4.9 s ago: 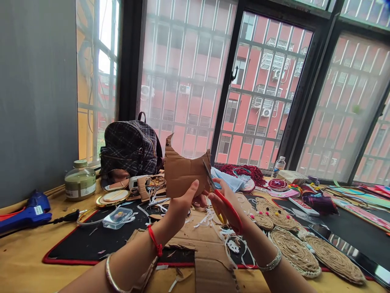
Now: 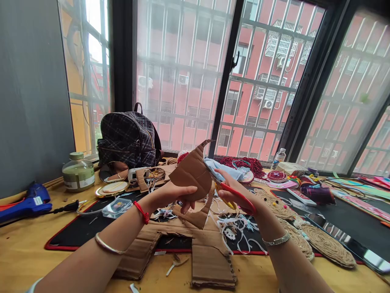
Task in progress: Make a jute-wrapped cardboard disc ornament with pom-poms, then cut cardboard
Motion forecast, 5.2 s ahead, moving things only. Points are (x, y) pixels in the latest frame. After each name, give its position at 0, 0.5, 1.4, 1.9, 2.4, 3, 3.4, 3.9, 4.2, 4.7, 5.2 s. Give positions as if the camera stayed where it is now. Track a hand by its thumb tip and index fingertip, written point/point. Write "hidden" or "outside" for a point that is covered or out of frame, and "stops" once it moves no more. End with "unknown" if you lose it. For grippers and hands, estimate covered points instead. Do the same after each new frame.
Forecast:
left hand: (199, 188)/(203, 195) (199, 188)/(204, 194) (195, 173)/(194, 167) (199, 176)/(195, 166) (198, 176)/(195, 166) (200, 178)/(199, 170) (199, 179)/(199, 169) (198, 179)/(197, 170) (201, 183)/(200, 171) stops

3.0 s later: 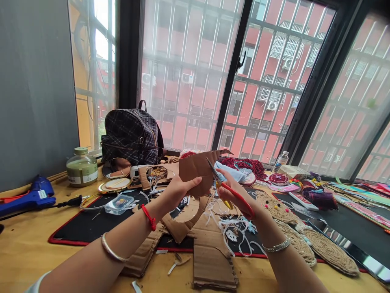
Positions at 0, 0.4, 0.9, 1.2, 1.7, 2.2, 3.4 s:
red and yellow handled scissors: (225, 188) (224, 188) (223, 189) (224, 189) (224, 190) (224, 191) (216, 193)
left hand: (204, 178)/(203, 170) (203, 179)/(203, 169) (202, 179)/(200, 170) (205, 183)/(203, 171) (205, 184)/(204, 172) (204, 184)/(204, 171) (199, 172)/(202, 171)

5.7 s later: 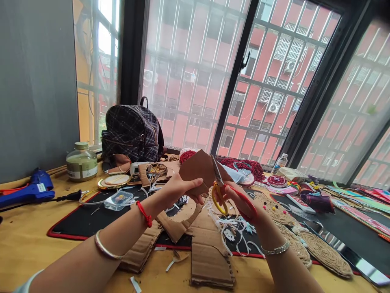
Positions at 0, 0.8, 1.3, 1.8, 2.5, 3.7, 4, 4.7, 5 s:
brown cardboard disc piece: (197, 172) (197, 171) (196, 171) (197, 177) (196, 177) (194, 182) stops
left hand: (206, 181)/(207, 179) (206, 180)/(207, 178) (204, 181)/(204, 180) (204, 186)/(207, 185) (200, 173)/(200, 170) (200, 181)/(202, 175) (199, 184)/(201, 176) (200, 188)/(203, 177) (197, 184)/(199, 176)

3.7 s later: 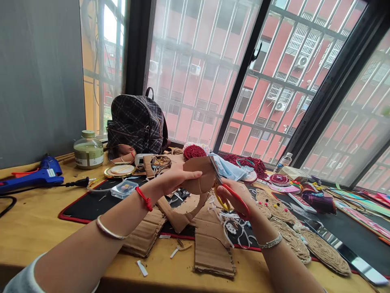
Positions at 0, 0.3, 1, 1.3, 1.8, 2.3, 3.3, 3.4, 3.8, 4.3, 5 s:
brown cardboard disc piece: (199, 175) (198, 176) (198, 180) (198, 178) (201, 169) (201, 169) (201, 172) (201, 172) (201, 171) (196, 168) (189, 166)
red and yellow handled scissors: (224, 189) (224, 188) (225, 191) (225, 189) (229, 185) (230, 184) (232, 185) (232, 184) (233, 184) (237, 181) (222, 200)
left hand: (206, 175)/(207, 168) (205, 178)/(205, 170) (205, 182)/(208, 171) (203, 177)/(204, 170) (211, 174)/(210, 170) (212, 175)/(210, 170) (212, 179)/(211, 176) (212, 178)/(210, 175) (209, 177)/(209, 173) (203, 174)/(200, 167) (187, 171)/(185, 160)
right hand: (215, 185)/(221, 197) (218, 191)/(222, 196) (216, 192)/(223, 198) (214, 190)/(224, 195) (218, 182)/(215, 189) (218, 182)/(219, 191) (218, 182)/(219, 171) (218, 182)/(219, 169) (216, 185)/(218, 172) (219, 181)/(226, 170) (214, 197)/(212, 187)

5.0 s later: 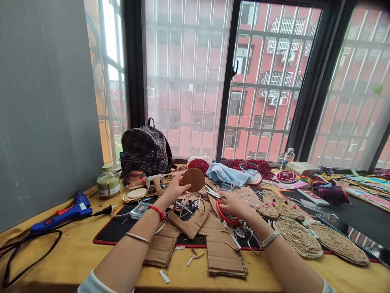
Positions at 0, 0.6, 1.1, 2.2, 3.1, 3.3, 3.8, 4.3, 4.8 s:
brown cardboard disc piece: (193, 180) (203, 179) (208, 184) (181, 168) (206, 184) (212, 188) (214, 238) (214, 239) (215, 241)
thin silver pen: hidden hidden hidden hidden hidden hidden hidden (184, 192) (183, 177)
left hand: (193, 185)/(189, 175) (198, 187)/(195, 182) (206, 201)/(199, 170) (185, 175)/(176, 164) (209, 194)/(205, 201) (218, 216)/(211, 208) (192, 199)/(191, 202) (179, 196)/(177, 191) (178, 182)/(179, 181)
right hand: (221, 205)/(219, 196) (218, 184)/(214, 188) (212, 191)/(210, 188) (235, 178)/(234, 178) (211, 185)/(204, 185) (215, 178)/(211, 184) (210, 222)/(218, 226) (216, 214)/(222, 221) (204, 198)/(204, 195)

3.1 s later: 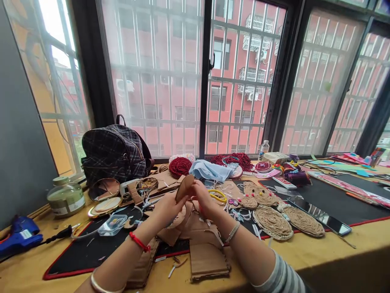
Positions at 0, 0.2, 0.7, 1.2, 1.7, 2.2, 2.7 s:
brown cardboard disc piece: (185, 189) (191, 193) (195, 248) (194, 248) (196, 251) stops
thin silver pen: hidden hidden hidden (166, 196) (163, 181) (189, 192) (225, 173)
left hand: (191, 197)/(188, 204) (201, 218)/(194, 210) (173, 204)/(173, 207) (160, 202)/(157, 197) (157, 187)/(159, 186) (189, 199)/(190, 202) (207, 228)/(197, 233)
right hand: (193, 186)/(186, 187) (197, 178)/(193, 186) (193, 226)/(202, 229) (199, 216)/(205, 223) (185, 202)/(186, 198) (197, 187)/(190, 194) (227, 170)/(220, 171)

